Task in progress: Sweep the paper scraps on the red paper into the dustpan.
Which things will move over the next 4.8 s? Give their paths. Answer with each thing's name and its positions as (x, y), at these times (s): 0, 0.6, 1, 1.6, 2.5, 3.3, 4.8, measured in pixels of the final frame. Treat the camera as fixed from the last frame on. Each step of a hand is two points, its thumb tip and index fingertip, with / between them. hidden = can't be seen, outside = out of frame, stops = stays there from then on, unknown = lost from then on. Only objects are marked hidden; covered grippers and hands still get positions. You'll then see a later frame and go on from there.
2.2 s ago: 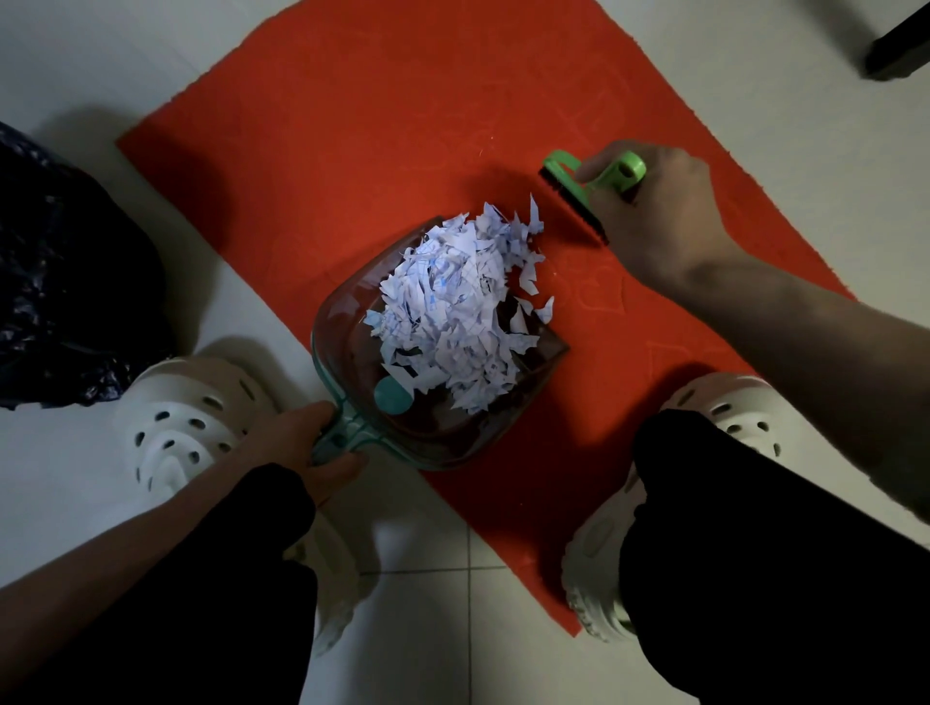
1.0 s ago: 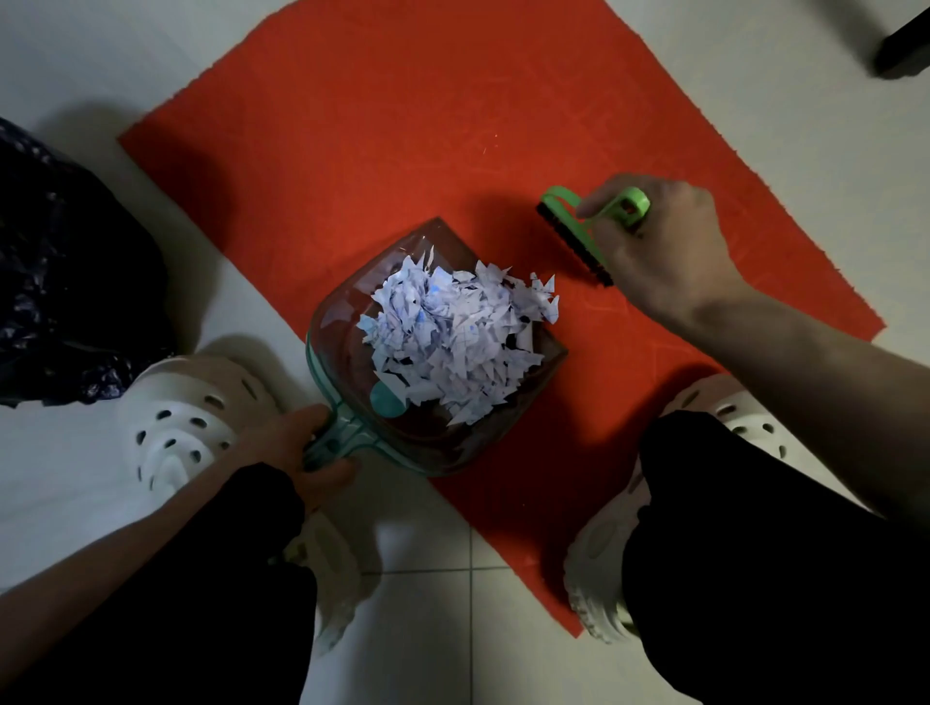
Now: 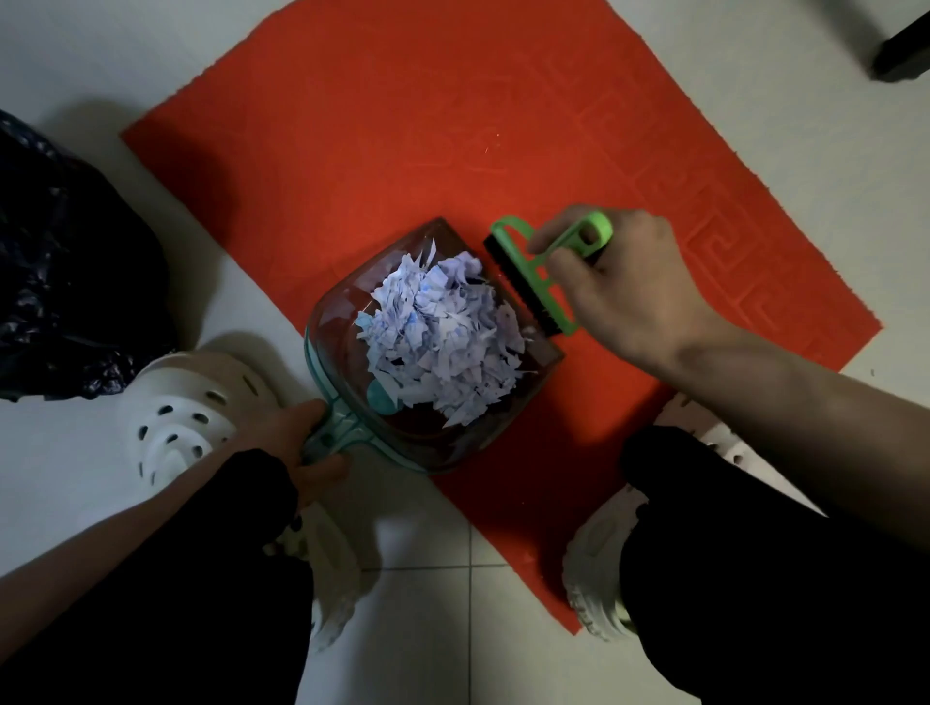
translucent teal dustpan: (423, 352) (422, 352) (422, 352) (413, 363) (409, 362) (385, 380) (307, 286)
green hand brush: (542, 267) (550, 268) (518, 280) (540, 274) (564, 251) (565, 258) (419, 93)
pile of white paper scraps: (442, 334) (441, 335) (440, 335) (433, 343) (428, 340) (408, 354) (321, 248)
left hand: (348, 445)/(330, 432) (348, 449)/(325, 445) (351, 444)/(333, 435) (324, 469)/(315, 436) (324, 484)/(319, 453) (289, 502)/(272, 444) (256, 439)/(229, 434)
right hand: (559, 248)/(533, 254) (566, 254)/(539, 258) (534, 272)/(505, 272) (542, 287)/(523, 276) (571, 257)/(552, 253) (587, 248)/(555, 247) (461, 86)/(427, 53)

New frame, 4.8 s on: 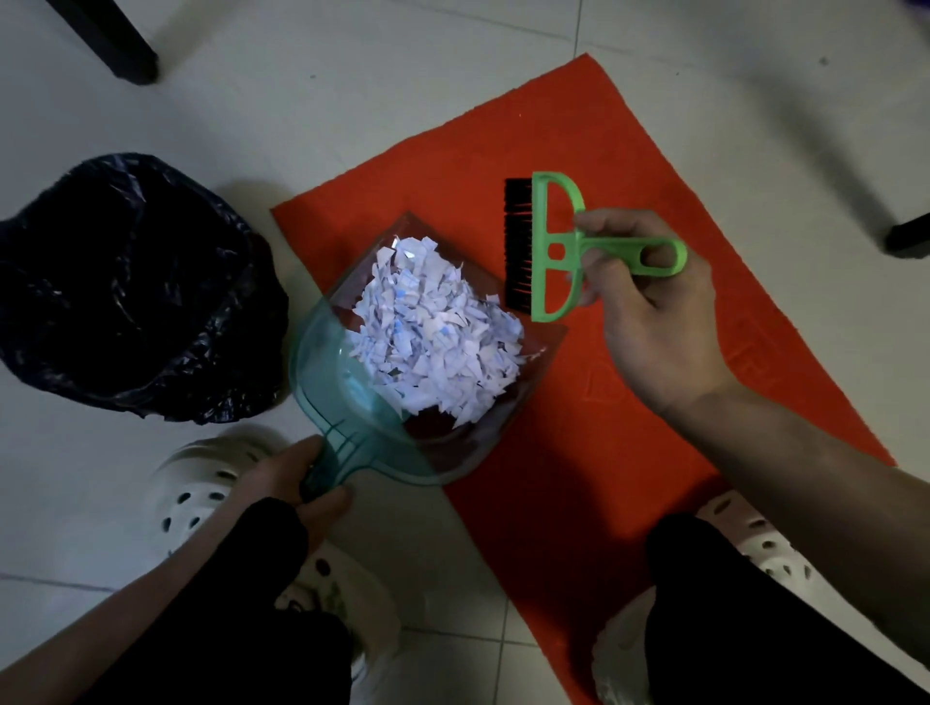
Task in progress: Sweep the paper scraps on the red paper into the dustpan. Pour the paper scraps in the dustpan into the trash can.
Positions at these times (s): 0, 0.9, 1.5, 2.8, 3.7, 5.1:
translucent teal dustpan: (416, 360) outside outside outside outside outside
green hand brush: (562, 250) (204, 84) outside (20, 331) (118, 231) (131, 255)
pile of white paper scraps: (433, 331) (102, 235) (51, 311) (50, 253) (111, 342) (145, 256)
left hand: (349, 486)/(335, 479) (2, 465)/outside outside outside outside outside
right hand: (595, 251)/(575, 227) (115, 13)/outside outside outside (79, 223)/(43, 206) (86, 232)/(33, 226)

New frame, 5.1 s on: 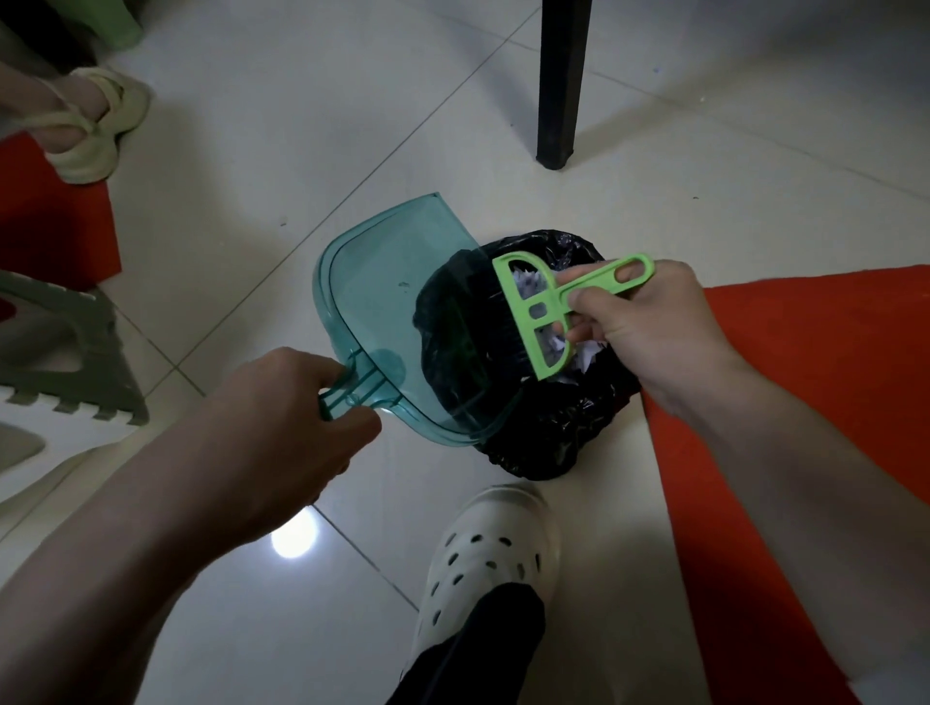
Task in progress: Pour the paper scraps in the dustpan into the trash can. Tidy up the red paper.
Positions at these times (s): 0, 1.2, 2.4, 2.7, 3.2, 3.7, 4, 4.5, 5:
translucent teal dustpan: (416, 323) (344, 300) (529, 309) (532, 301) (524, 313) stops
green hand brush: (541, 310) (600, 266) (502, 338) stops
red embossed paper mat: (821, 451) (821, 451) (821, 451) (821, 451) (821, 451) (821, 451) (821, 451) outside outside
left hand: (376, 396)/(374, 388) (234, 434)/(240, 404) (468, 432)/(473, 434) (489, 443)/(474, 417) (482, 450)/(422, 364) (689, 645)/(771, 566) (679, 637)/(750, 572) (683, 652)/(760, 572) (746, 690)/(821, 617)
right hand: (575, 299)/(554, 285) (634, 266)/(612, 244) (453, 409)/(478, 347) (467, 401)/(480, 342) (572, 452)/(577, 395) outside/(869, 679) outside outside/(893, 699) outside

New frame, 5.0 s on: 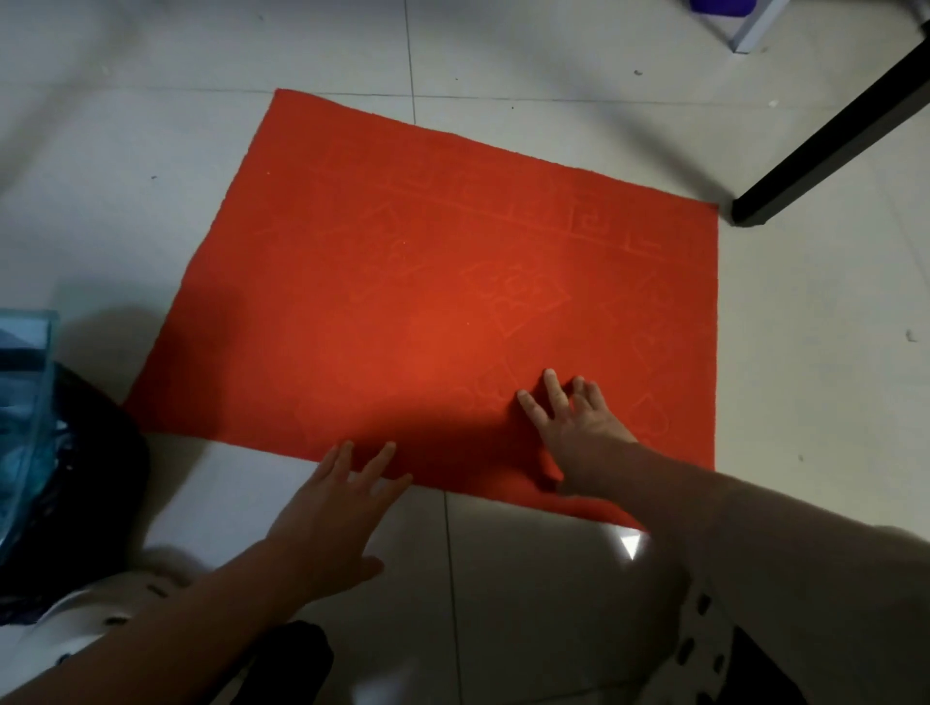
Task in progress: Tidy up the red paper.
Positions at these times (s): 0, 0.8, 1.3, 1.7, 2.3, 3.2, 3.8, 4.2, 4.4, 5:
red embossed paper mat: (450, 298) (489, 288) (485, 304) (479, 310) (478, 323) (465, 314) (464, 312) (474, 312) (483, 307) (483, 307)
left hand: (392, 560)/(412, 462) (371, 525)/(384, 433) (399, 494)/(396, 422) (473, 483)/(481, 401) (465, 494)/(478, 410) (496, 495)/(509, 412) (497, 495)/(509, 414) (504, 492)/(505, 414) (500, 470)/(490, 402) (226, 462)/(160, 468)
right hand: (550, 483)/(522, 382) (524, 479)/(509, 405) (544, 448)/(546, 402) (586, 459)/(586, 396) (585, 459)/(581, 398) (693, 418)/(752, 425) (599, 420)/(584, 384) (579, 422)/(570, 356) (520, 423)/(500, 368) (420, 449)/(396, 402)

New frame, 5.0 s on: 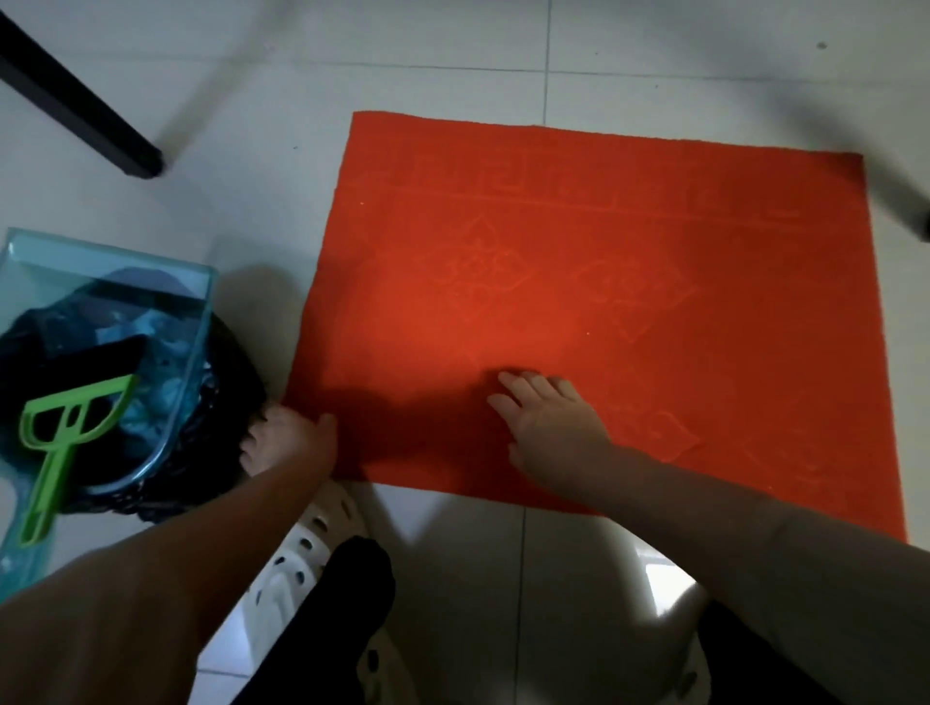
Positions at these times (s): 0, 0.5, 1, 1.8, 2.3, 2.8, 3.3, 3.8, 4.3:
left hand: (326, 419)/(273, 415) (338, 404)/(312, 426) (328, 408)/(276, 413) (422, 421)/(440, 384) (393, 417)/(369, 336) (425, 459)/(419, 363) (426, 469)/(418, 371) stops
right hand: (506, 442)/(487, 391) (497, 449)/(482, 392) (499, 449)/(485, 390) (494, 452)/(486, 395) (501, 453)/(489, 393) (523, 463)/(501, 395) (551, 466)/(548, 387) (559, 471)/(550, 390) (560, 472)/(551, 390)

